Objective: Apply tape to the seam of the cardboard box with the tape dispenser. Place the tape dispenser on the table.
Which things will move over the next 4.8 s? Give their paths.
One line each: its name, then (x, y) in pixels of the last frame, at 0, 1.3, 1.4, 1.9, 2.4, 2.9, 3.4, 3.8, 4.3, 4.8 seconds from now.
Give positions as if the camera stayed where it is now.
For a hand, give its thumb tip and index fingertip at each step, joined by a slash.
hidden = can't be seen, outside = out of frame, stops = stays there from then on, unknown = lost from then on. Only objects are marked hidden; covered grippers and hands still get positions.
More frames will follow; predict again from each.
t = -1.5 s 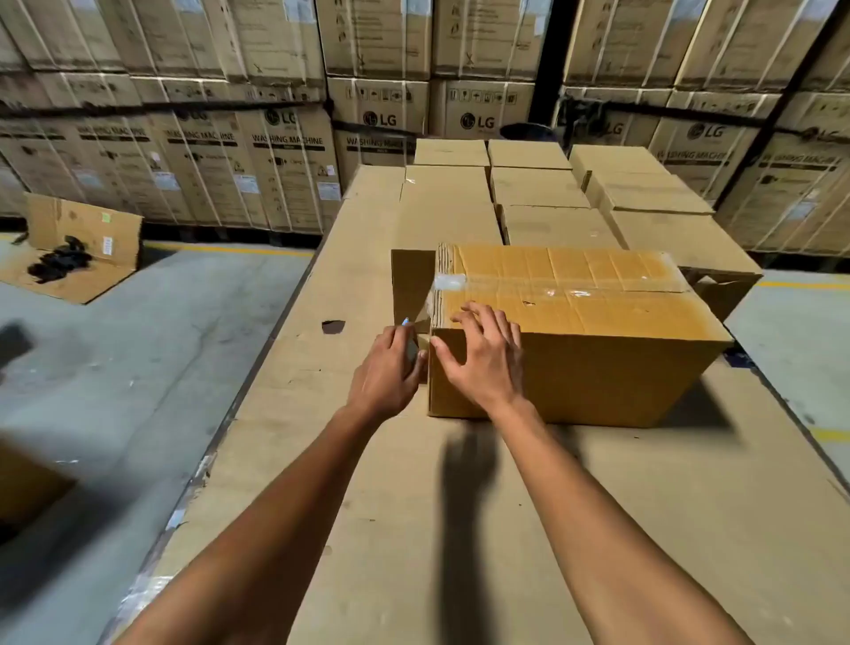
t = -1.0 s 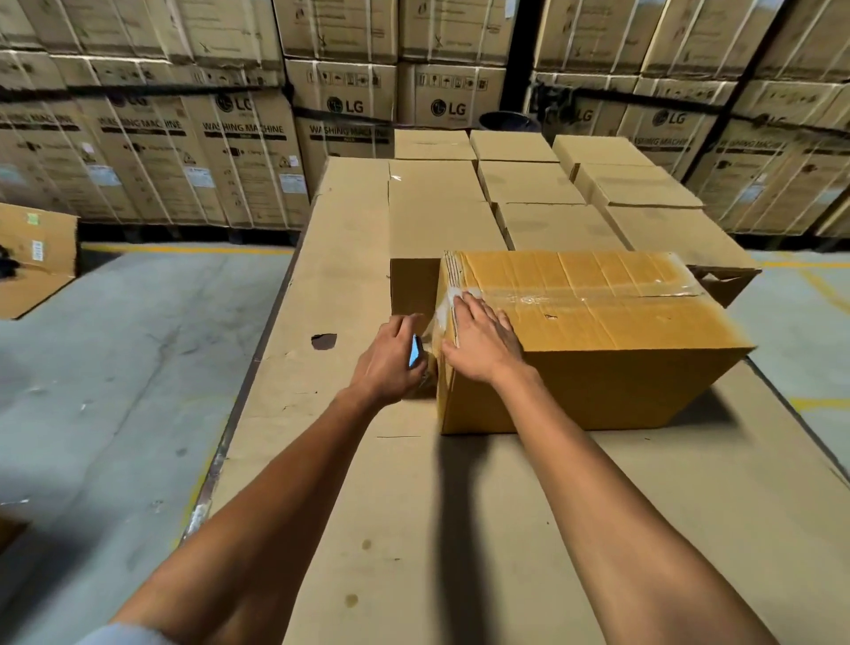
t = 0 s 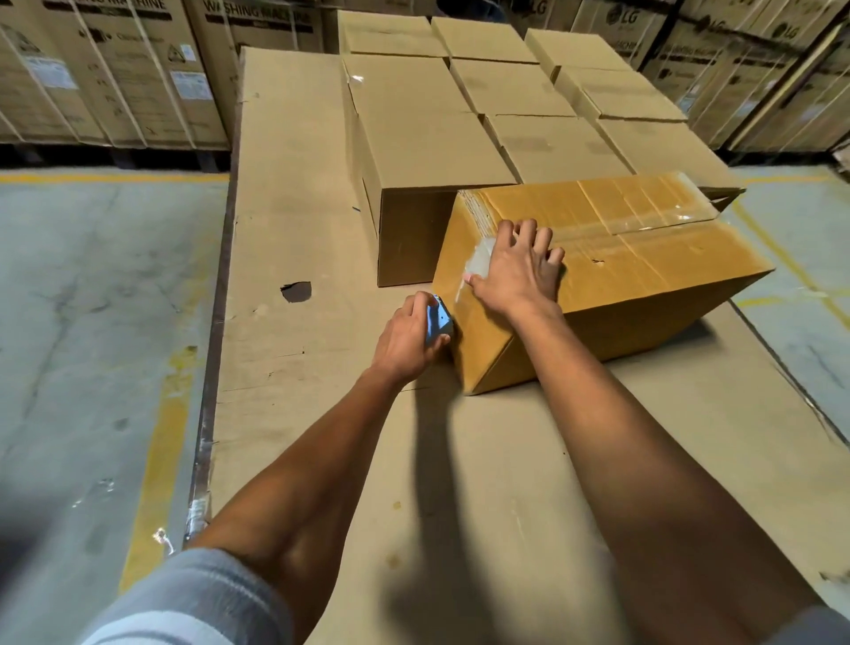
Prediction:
yellow-brown cardboard box: (591, 277) (573, 269) (572, 268) (568, 265) (569, 265) (559, 269) stops
blue tape dispenser with tape roll: (437, 323) (435, 315) (440, 313) (427, 359) (411, 337) (404, 340) (374, 346) (369, 342) (360, 355) (371, 361)
left hand: (447, 339)/(432, 308) (439, 323)/(443, 295) (442, 323)/(447, 293) (434, 364)/(447, 345) (417, 314)/(426, 302) (396, 310)/(406, 315) (380, 309)/(391, 323) (347, 297)/(355, 317) (354, 331)/(343, 339) (371, 293)/(363, 289)
right hand: (466, 276)/(507, 228) (457, 270)/(505, 214) (460, 270)/(505, 214) (463, 279)/(504, 209) (462, 276)/(502, 207) (434, 294)/(422, 243) (394, 319)/(404, 286) (398, 330)/(419, 312) (383, 351)/(411, 336) (409, 302)/(409, 275)

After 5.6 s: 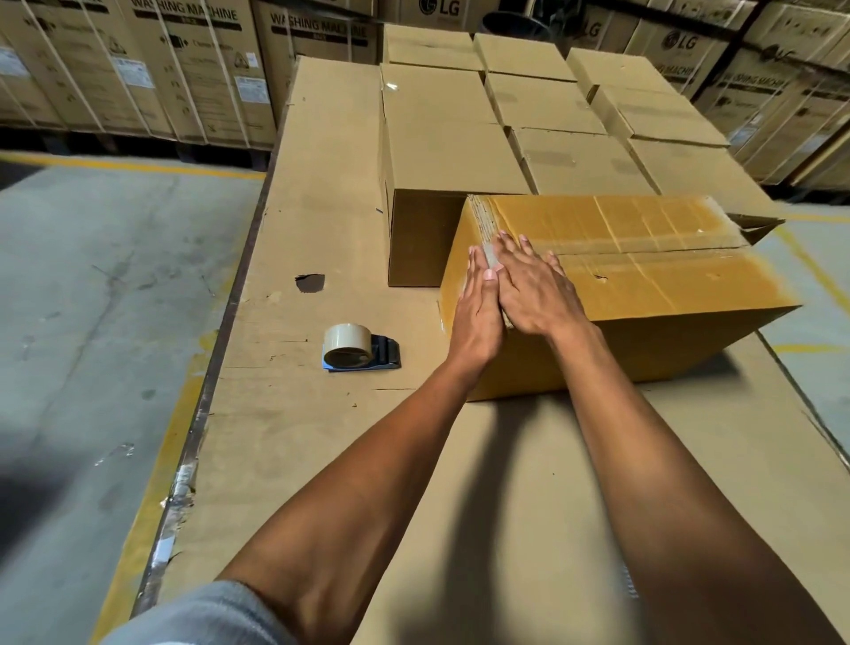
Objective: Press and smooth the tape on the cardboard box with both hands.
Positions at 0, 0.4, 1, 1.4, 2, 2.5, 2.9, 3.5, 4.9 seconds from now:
yellow-brown cardboard box: (611, 290) (609, 292) (606, 298) (610, 295) (609, 290) (606, 292) (616, 322) (596, 304) (599, 312)
left hand: (492, 270)/(479, 251) (478, 295)/(469, 274) (483, 282)/(473, 263) (468, 290)/(462, 278) (472, 272)/(461, 271) (489, 254)/(472, 261) (515, 286)/(483, 288) (500, 291)/(486, 281) (498, 280)/(486, 295)
right hand: (498, 266)/(499, 235) (496, 265)/(502, 234) (499, 266)/(495, 236) (505, 264)/(507, 229) (497, 246)/(538, 222) (493, 250)/(535, 230) (527, 281)/(577, 256) (536, 272)/(559, 250) (522, 268)/(569, 251)

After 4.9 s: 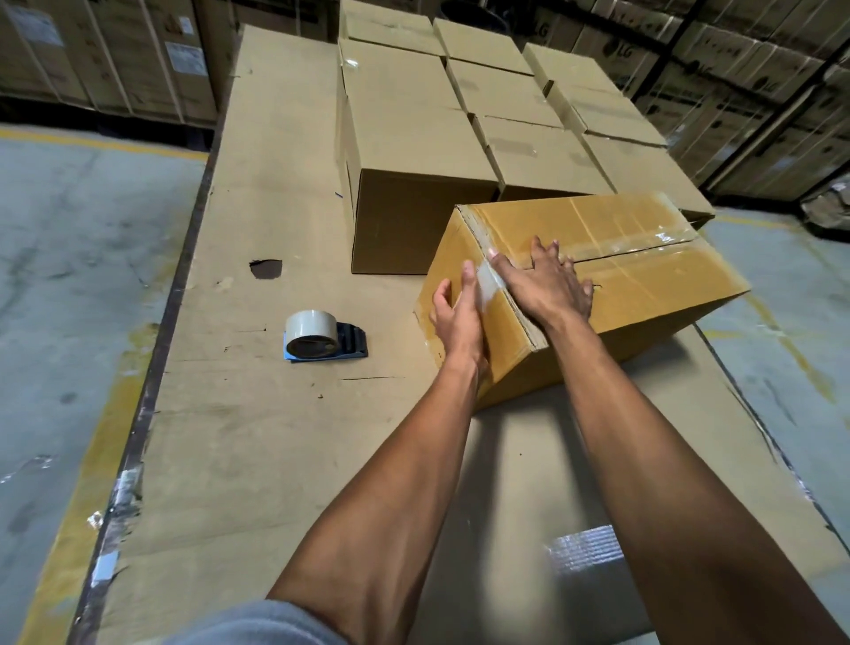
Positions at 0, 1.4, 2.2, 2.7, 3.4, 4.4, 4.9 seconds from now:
left hand: (473, 264)/(457, 281) (477, 323)/(461, 303) (482, 314)/(462, 294) (486, 310)/(468, 279) (495, 308)/(474, 277) (486, 319)/(461, 306) (404, 297)/(393, 301)
right hand: (497, 251)/(538, 236) (486, 271)/(509, 236) (506, 265)/(506, 239) (518, 277)/(502, 254) (518, 284)/(512, 257) (519, 284)/(534, 254) (446, 286)/(449, 248)

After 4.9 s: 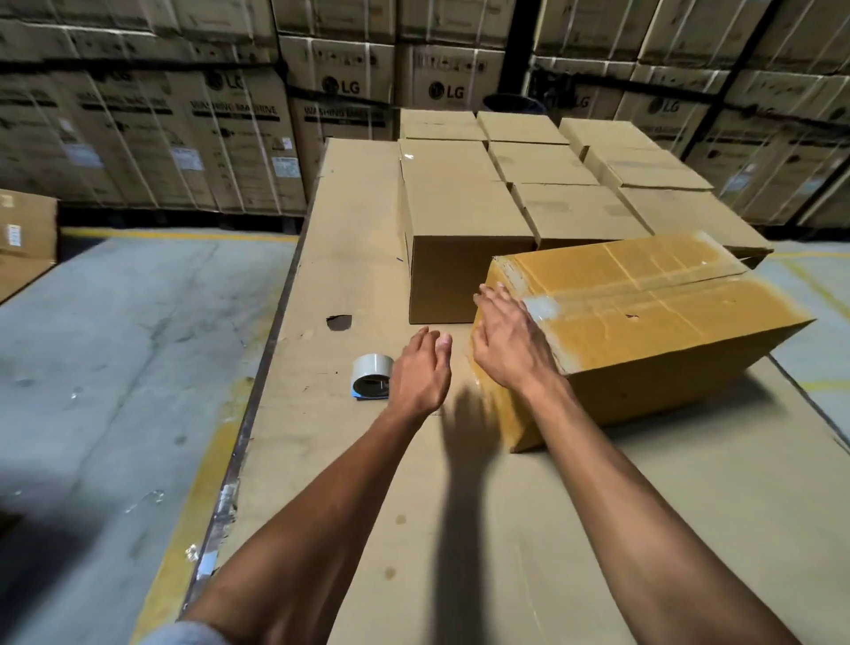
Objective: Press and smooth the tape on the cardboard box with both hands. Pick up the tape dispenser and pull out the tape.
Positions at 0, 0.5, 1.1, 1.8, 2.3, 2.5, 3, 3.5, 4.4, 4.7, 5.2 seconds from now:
blue tape dispenser with tape roll: (373, 379) (387, 372) (389, 375) (396, 353) (409, 339) (408, 331) (404, 337) (404, 333) (393, 327) (395, 326) (400, 325)
left hand: (445, 335)/(439, 342) (392, 382)/(374, 344) (386, 392)/(378, 359) (405, 385)/(384, 329) (396, 374)/(398, 326) (394, 369)/(400, 321) (386, 373)/(395, 326) (391, 370)/(393, 320) (402, 360)/(386, 293) (402, 361)/(390, 294) (408, 363)/(398, 295)
right hand: (480, 324)/(483, 293) (429, 390)/(427, 374) (404, 400)/(408, 369) (405, 373)/(413, 343) (414, 358)/(429, 321) (432, 310)/(450, 324) (435, 330)/(440, 354) (438, 320)/(442, 338) (448, 315)/(439, 329) (445, 306)/(441, 330) (442, 320)/(446, 333)

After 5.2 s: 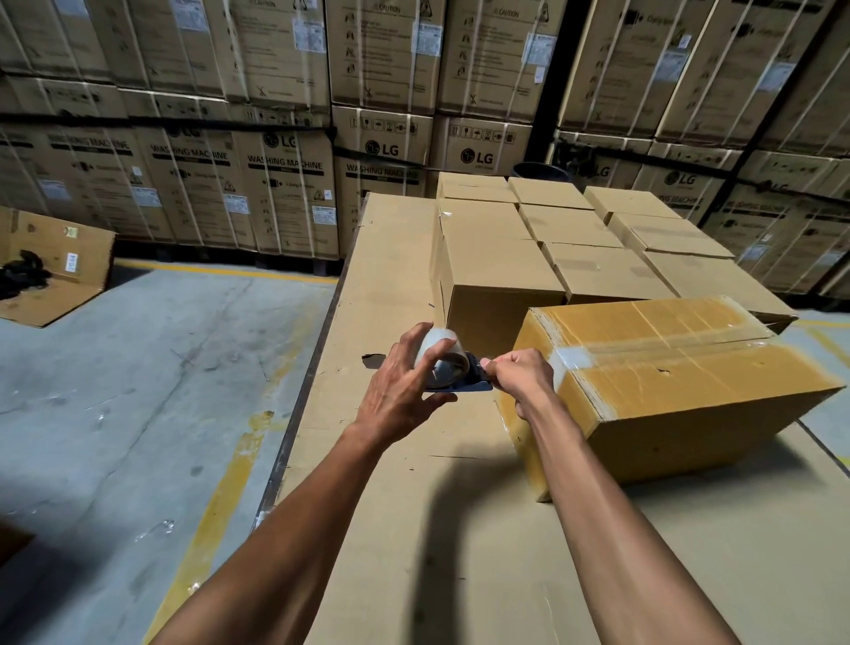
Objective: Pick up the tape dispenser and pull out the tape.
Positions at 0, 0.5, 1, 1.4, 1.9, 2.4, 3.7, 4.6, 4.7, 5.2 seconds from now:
blue tape dispenser with tape roll: (449, 364) (450, 360) (451, 356) (447, 357) (447, 358) (450, 356) (429, 383) (415, 420) (416, 416) (425, 421)
left hand: (451, 401)/(448, 337) (455, 393)/(445, 335) (458, 390)/(437, 329) (455, 390)/(421, 333) (453, 386)/(434, 321) (458, 385)/(429, 326) (431, 410)/(412, 356) (394, 437)/(401, 397) (393, 432)/(402, 394) (447, 399)/(442, 378)
right hand: (484, 363)/(488, 375) (490, 353)/(496, 364) (497, 353)/(495, 359) (507, 359)/(499, 354) (506, 352)/(500, 347) (506, 350)/(501, 345) (480, 394)/(476, 382) (455, 425)/(456, 420) (460, 425)/(459, 419) (494, 384)/(481, 376)

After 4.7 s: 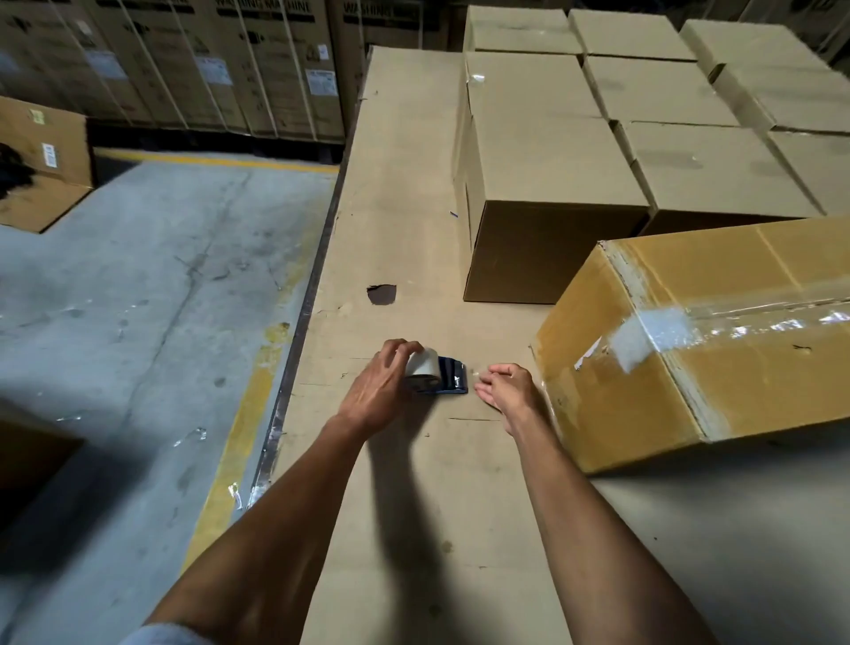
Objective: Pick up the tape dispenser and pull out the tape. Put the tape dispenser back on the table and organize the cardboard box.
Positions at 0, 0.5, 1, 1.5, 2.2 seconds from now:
yellow-brown cardboard box: (701, 340) (701, 340) (729, 339) (690, 325) (660, 300)
blue tape dispenser with tape roll: (433, 372) (444, 391) stops
left hand: (406, 393)/(416, 349) (473, 377)/(467, 347) (720, 425)/(691, 373) (736, 436)/(748, 397) (645, 366)/(676, 329)
right hand: (488, 383)/(486, 375) (539, 354)/(521, 340) (759, 390)/(734, 340) outside (845, 374)/(826, 307)

